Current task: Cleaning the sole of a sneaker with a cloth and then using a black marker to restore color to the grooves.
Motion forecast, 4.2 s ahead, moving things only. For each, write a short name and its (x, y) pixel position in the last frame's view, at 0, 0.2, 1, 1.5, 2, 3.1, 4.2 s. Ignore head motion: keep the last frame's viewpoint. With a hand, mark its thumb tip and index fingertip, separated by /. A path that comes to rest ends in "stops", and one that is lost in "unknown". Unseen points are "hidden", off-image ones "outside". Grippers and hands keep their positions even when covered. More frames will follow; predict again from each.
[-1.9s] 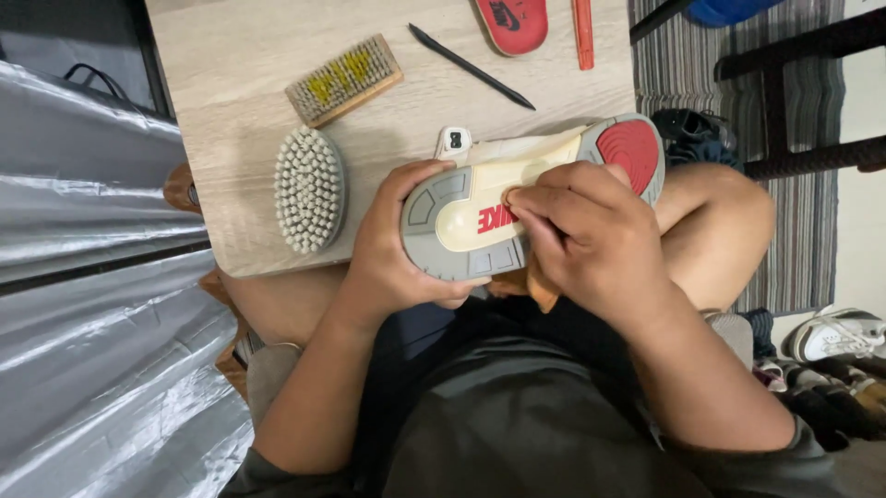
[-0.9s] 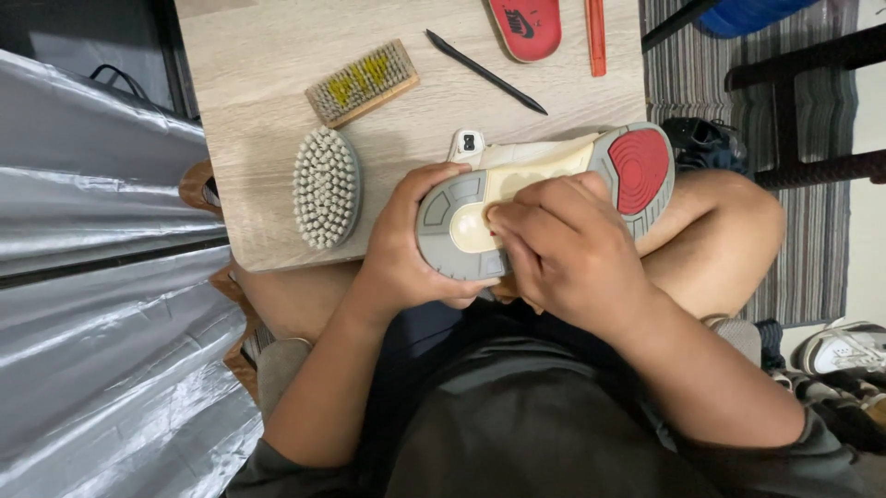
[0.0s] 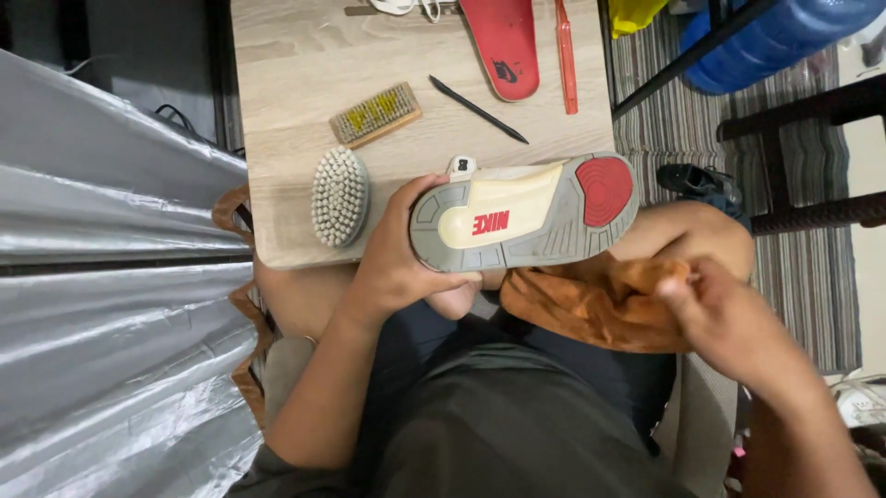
white Nike sneaker with grey and red sole: (523, 213) (525, 214) (522, 205) (533, 198) (536, 197) (533, 199) (540, 200)
orange cloth: (598, 304) (600, 311) (544, 220) (516, 235) (507, 234) (480, 241) (504, 232)
left hand: (475, 282)/(435, 178) (475, 273)/(435, 177) (494, 285)/(453, 179) (488, 287)/(453, 183) (478, 287)/(452, 185) (466, 285)/(451, 185) (475, 285)/(451, 187)
right hand: (665, 279)/(673, 286) (664, 379)/(690, 391) (537, 238)/(562, 247) (489, 274)/(523, 280) (476, 269)/(509, 276) (464, 276)/(486, 274) (479, 267)/(505, 274)

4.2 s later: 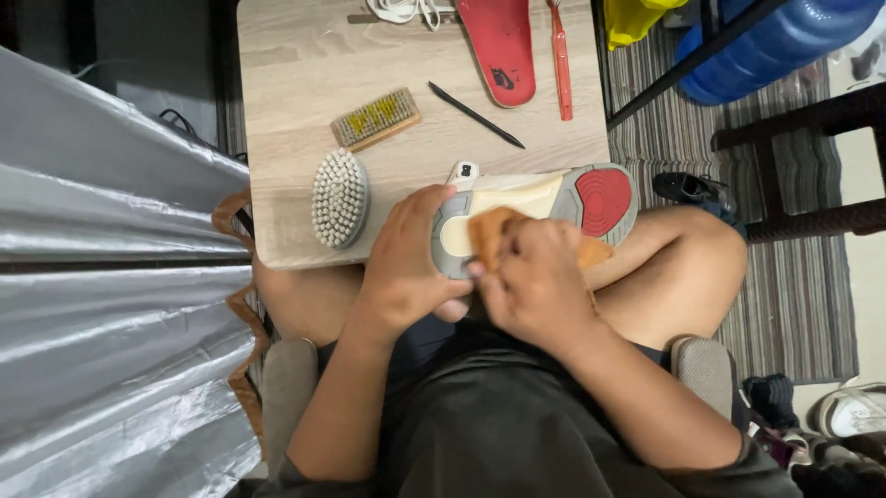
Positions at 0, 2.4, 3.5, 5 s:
white Nike sneaker with grey and red sole: (534, 202) (505, 240) (521, 230) (523, 215)
orange cloth: (498, 232) hidden (328, 112) (328, 112)
black pen-like pointed tool: (476, 115) hidden (481, 117) (560, 235)
left hand: (470, 286)/(447, 189) (486, 292)/(457, 199) (491, 293)/(450, 191) (493, 284)/(448, 180)

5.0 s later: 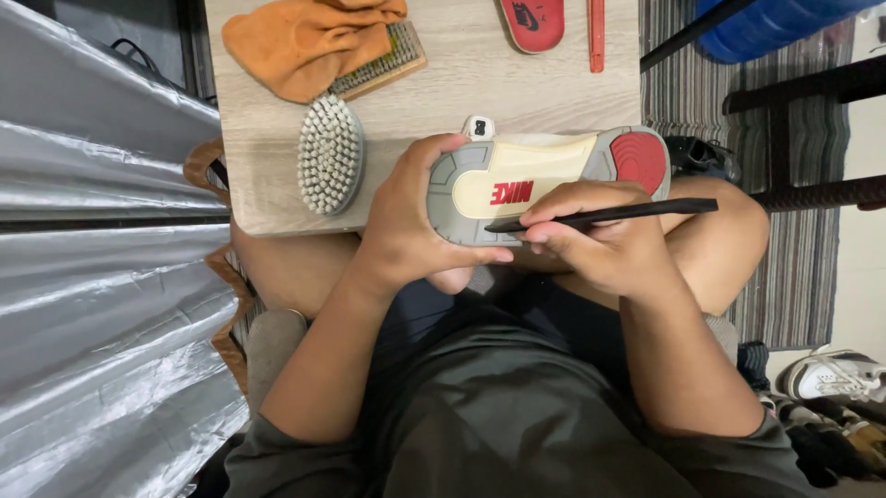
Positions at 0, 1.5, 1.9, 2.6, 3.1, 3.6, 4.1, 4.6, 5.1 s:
black pen-like pointed tool: (602, 214) (601, 204) (600, 208) (603, 200) (606, 203) (628, 220) (624, 204) (613, 209) (616, 194)
right hand: (524, 224)/(531, 220) (531, 215)/(522, 221) (525, 224)/(518, 230) (533, 217)/(528, 231) (537, 213)/(533, 227) (544, 220)/(547, 231) (545, 209)/(543, 229) (542, 218)/(539, 241) (547, 217)/(539, 225)

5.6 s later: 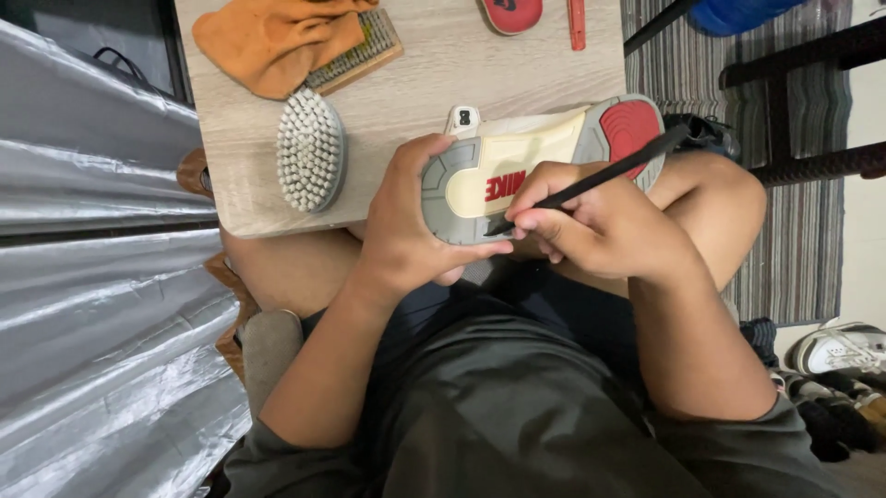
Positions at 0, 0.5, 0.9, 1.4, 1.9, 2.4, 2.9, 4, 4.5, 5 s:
black pen-like pointed tool: (587, 184) (593, 172) (613, 188) (636, 207) (614, 217) (588, 280) (538, 328) (573, 277) (578, 252) (584, 236)
right hand: (515, 218)/(516, 224) (531, 201)/(523, 214) (678, 217)/(688, 121) (625, 210)/(565, 200) (561, 225)/(549, 213) (531, 257)/(520, 246) (510, 289)/(495, 265) (520, 251)/(507, 249) (526, 248)/(513, 238) (525, 240)/(511, 235)

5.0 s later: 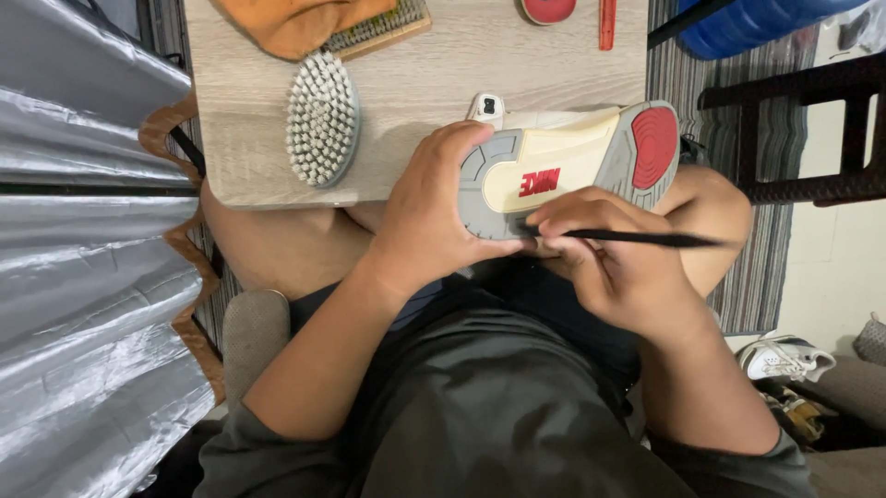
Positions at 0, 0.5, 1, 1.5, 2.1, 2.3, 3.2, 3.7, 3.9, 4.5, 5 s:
white Nike sneaker with grey and red sole: (569, 172) (569, 172) (569, 170) (568, 150) (566, 154) (555, 153) (556, 153) (566, 151) (561, 150) (570, 161) (575, 167)
black pen-like pointed tool: (626, 237) (612, 283) (619, 224) (600, 159) (582, 141) (574, 135) (575, 141) (589, 146) (611, 143) (631, 165) (646, 292)
right hand: (563, 236)/(546, 230) (555, 259)/(539, 257) (556, 242)/(543, 230) (552, 212)/(537, 207) (546, 208)/(530, 199) (541, 203)/(525, 199) (538, 205)/(528, 197) (544, 210)/(534, 206) (553, 201)/(544, 198) (579, 203)/(568, 195) (608, 263)/(573, 243)

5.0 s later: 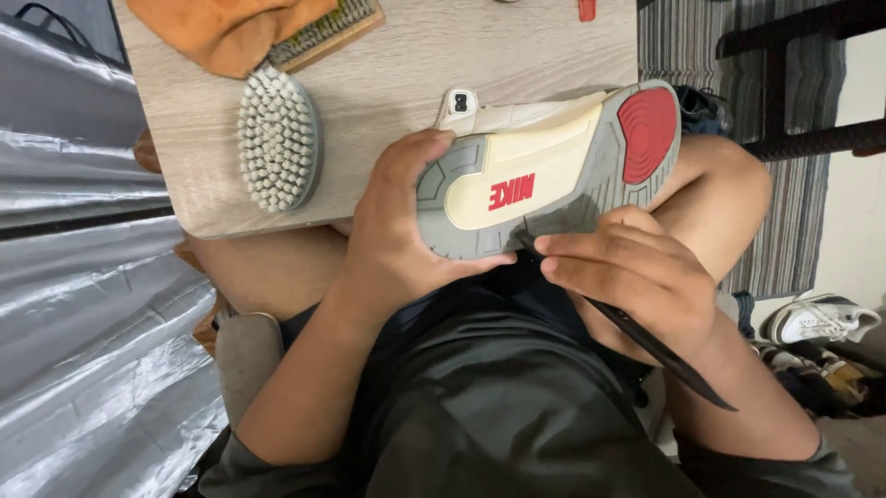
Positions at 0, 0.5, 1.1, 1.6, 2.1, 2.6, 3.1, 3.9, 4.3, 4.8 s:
black pen-like pointed tool: (626, 324) (597, 342) (621, 301) (707, 291) (633, 319) (619, 319) (615, 326) (606, 325) (609, 321) (632, 311)
right hand: (581, 293)/(546, 266) (549, 295)/(531, 282) (558, 279)/(546, 272) (728, 327)/(692, 285) (665, 312)/(603, 282) (554, 271)/(558, 259) (557, 262)/(562, 262) (548, 270)/(555, 257) (551, 271)/(554, 255) (586, 277)/(569, 258)

